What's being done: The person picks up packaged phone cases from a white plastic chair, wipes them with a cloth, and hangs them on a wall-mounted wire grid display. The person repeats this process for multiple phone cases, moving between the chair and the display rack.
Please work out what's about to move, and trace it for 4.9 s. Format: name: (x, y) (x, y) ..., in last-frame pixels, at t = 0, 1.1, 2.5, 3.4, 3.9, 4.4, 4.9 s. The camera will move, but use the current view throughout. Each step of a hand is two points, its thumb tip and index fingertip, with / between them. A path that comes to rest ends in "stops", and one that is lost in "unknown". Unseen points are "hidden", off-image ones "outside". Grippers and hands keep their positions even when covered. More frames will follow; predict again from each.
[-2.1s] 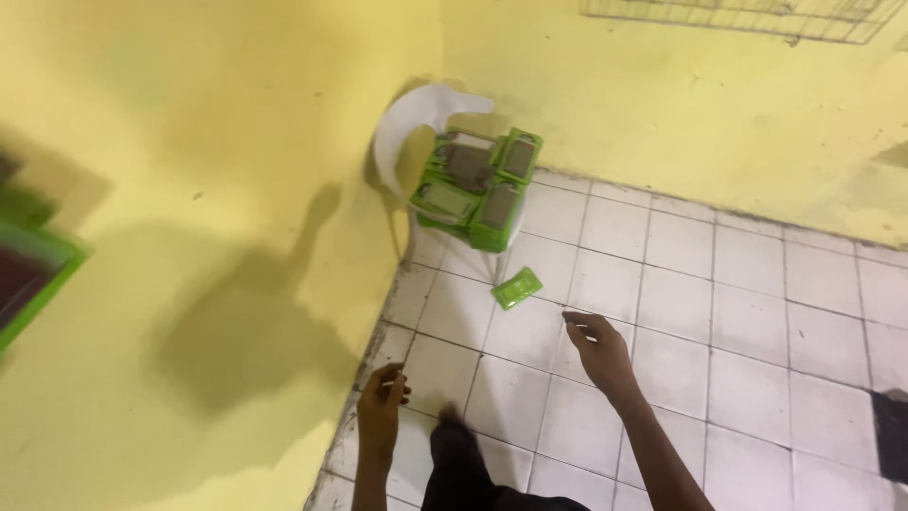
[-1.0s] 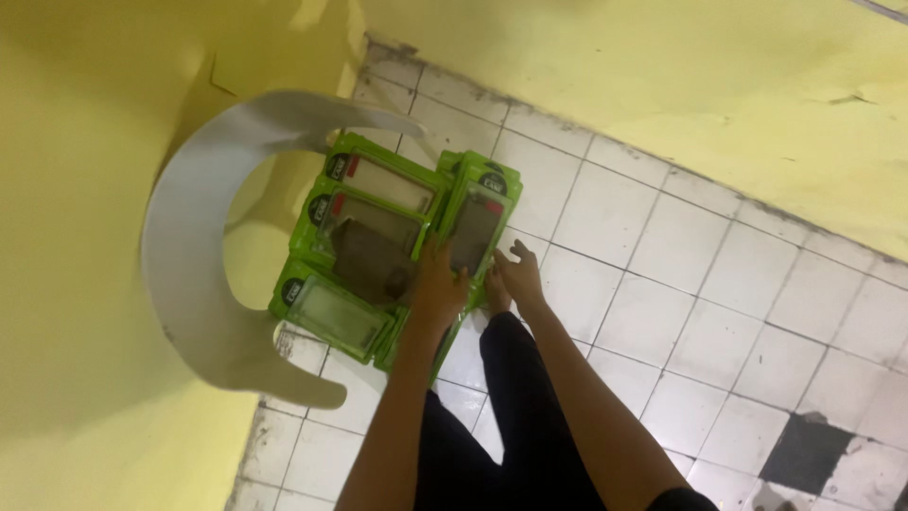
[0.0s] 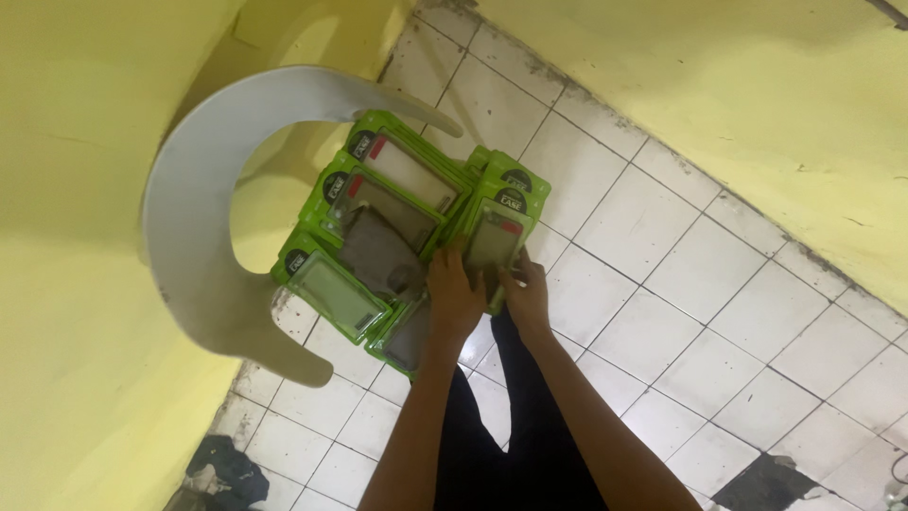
packaged dark phone case with red sticker: (494, 244) (324, 430) outside (184, 480) (337, 407) (379, 449) outside
grey-brown wiping cloth: (382, 255) (368, 353) outside outside (393, 405) (379, 252) (412, 234)
left hand: (480, 273)/(457, 233) (294, 494)/(277, 440) outside outside/(136, 500) (276, 432)/(244, 392) (329, 461)/(332, 445) outside
right hand: (503, 271)/(519, 245) (383, 386)/(387, 358) outside outside (392, 412)/(398, 360) (398, 247)/(395, 215) (316, 458)/(327, 439)

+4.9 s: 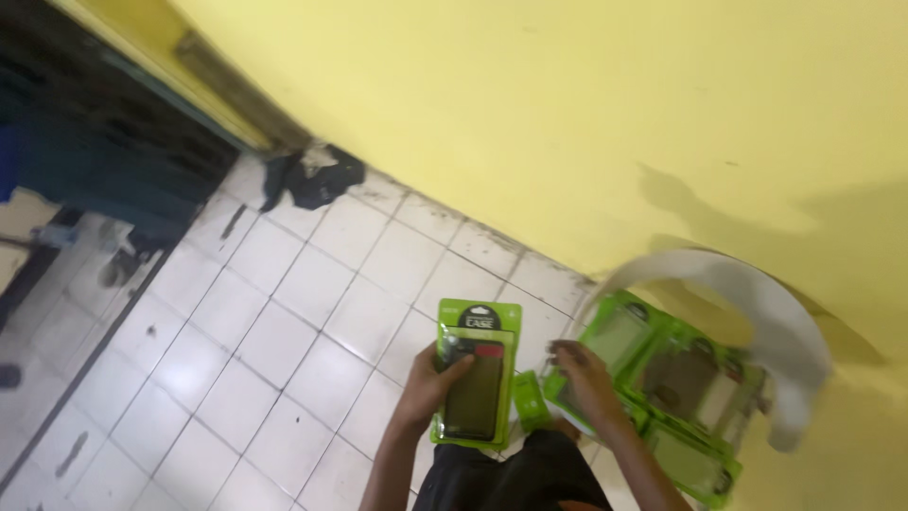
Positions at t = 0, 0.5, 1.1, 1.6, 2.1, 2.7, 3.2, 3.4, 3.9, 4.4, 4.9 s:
packaged dark phone case with red sticker: (474, 376) (293, 351) (218, 192) outside outside hidden hidden hidden hidden hidden hidden
packaged grey-brown phone case: (591, 392) (591, 392) (591, 392) (591, 392) (591, 392) (591, 392) (591, 392) (591, 392) (591, 392) (591, 392) (622, 416)
left hand: (470, 359)/(471, 348) (271, 334)/(270, 315) (195, 167)/(187, 150) outside unknown
right hand: (563, 351)/(552, 348) (302, 325)/(300, 314) (233, 171)/(236, 159) outside unknown

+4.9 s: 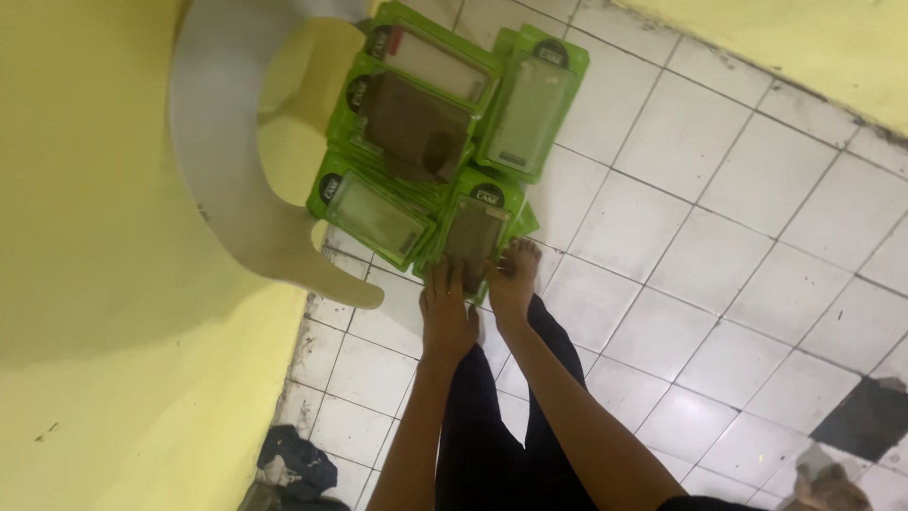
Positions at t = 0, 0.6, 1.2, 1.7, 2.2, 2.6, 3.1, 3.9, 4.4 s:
packaged grey-brown phone case: (472, 238) (416, 365) (386, 428) (265, 499) outside outside outside (470, 386) (465, 348)
grey-brown wiping cloth: (414, 131) (414, 131) (430, 139) outside outside outside outside (587, 421) (466, 146)
left hand: (474, 307)/(455, 260) (427, 401)/(409, 376) (415, 477)/(399, 425) outside/(291, 495) outside outside outside (514, 394)/(386, 353) (482, 354)/(409, 358)
right hand: (487, 262)/(506, 243) (462, 200)/(482, 171) (424, 166)/(431, 133) outside outside outside outside (567, 363)/(547, 323) (490, 123)/(481, 99)

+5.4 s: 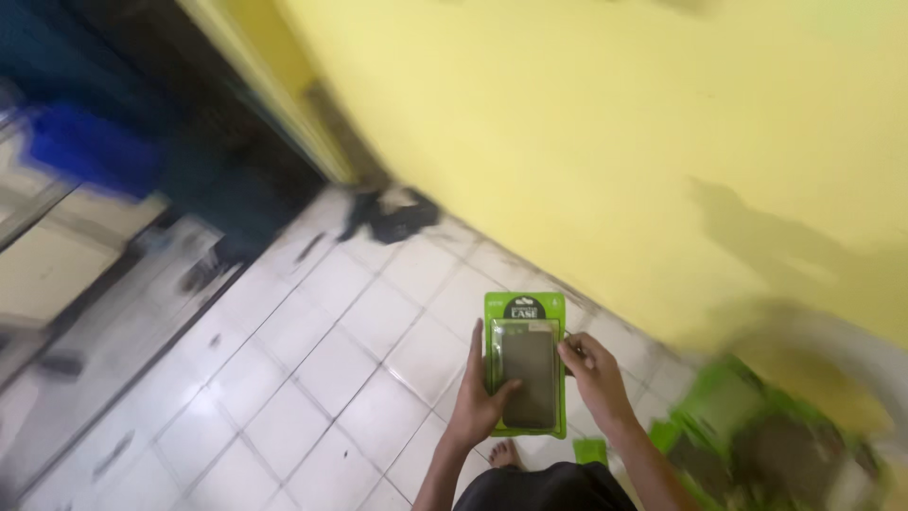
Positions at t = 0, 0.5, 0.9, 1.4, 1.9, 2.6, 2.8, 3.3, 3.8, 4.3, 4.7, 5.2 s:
packaged grey-brown phone case: (525, 365) (361, 312) (321, 201) outside outside outside hidden hidden hidden hidden hidden hidden
packaged pale green phone case: (715, 498) (715, 498) (715, 498) (715, 498) (715, 498) (715, 498) (715, 498) (715, 498) (715, 498) (715, 498) outside outside
left hand: (514, 387)/(477, 326) (328, 341)/(319, 315) (297, 226)/(298, 229) outside outside outside (343, 54)/(360, 57) (494, 231)/(505, 244) (705, 423)/(714, 431) outside outside outside
right hand: (557, 350)/(555, 356) (383, 297)/(385, 307) (335, 183)/(333, 191) outside outside (358, 23)/outside (425, 158)/(463, 139) (520, 392)/(555, 400) outside outside outside outside

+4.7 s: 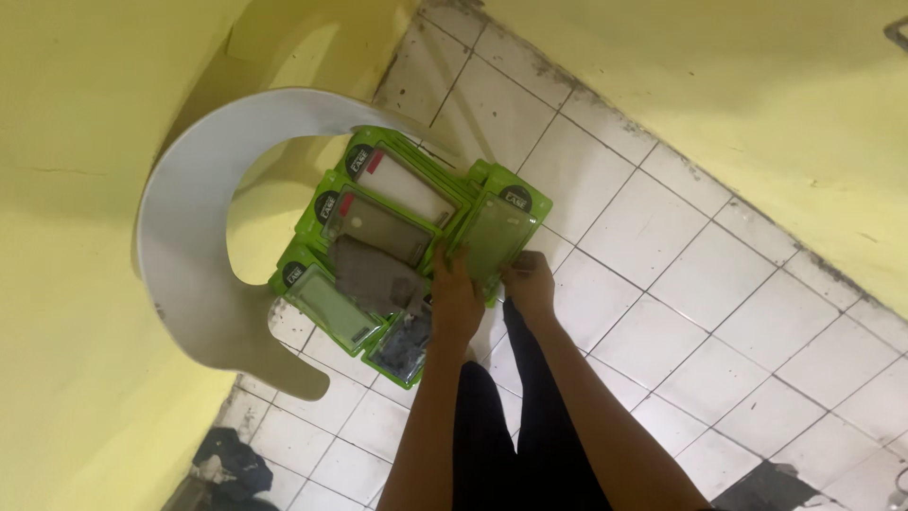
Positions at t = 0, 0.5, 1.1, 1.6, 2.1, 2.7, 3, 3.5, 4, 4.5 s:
packaged pale green phone case: (498, 236) (504, 219) (411, 357) (324, 398) (251, 434) (237, 431) (146, 443) (121, 504) outside outside
grey-brown wiping cloth: (377, 278) (377, 278) (377, 278) (378, 208) (210, 435) outside outside outside outside outside
left hand: (475, 282)/(462, 243) (481, 264)/(467, 229) (399, 389)/(378, 358) (308, 436)/(310, 402) (180, 497)/(218, 427) outside/(180, 442) outside/(116, 494) outside outside outside
right hand: (502, 266)/(518, 258) (510, 254)/(519, 240) (437, 256)/(443, 237) (387, 213)/(390, 178) (239, 502)/(180, 447) outside outside outside outside outside

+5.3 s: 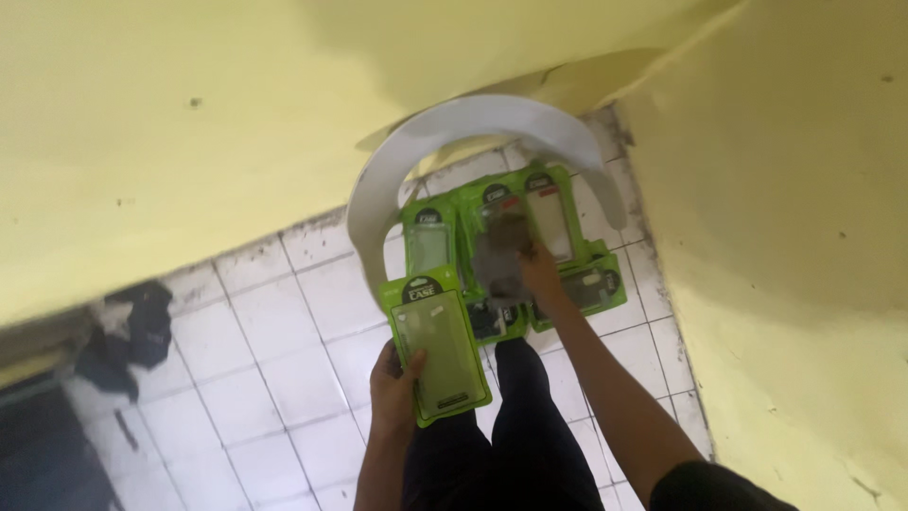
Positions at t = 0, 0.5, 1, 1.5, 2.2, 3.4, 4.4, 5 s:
packaged pale green phone case: (436, 346) (417, 360) (366, 411) outside outside hidden hidden hidden
grey-brown wiping cloth: (502, 258) (493, 238) stops
left hand: (420, 353)/(414, 335) (403, 369)/(398, 354) (346, 429)/(343, 406) outside outside unknown
right hand: (518, 254)/(524, 243) (504, 250)/(522, 220) (464, 309)/(463, 303) outside outside unknown

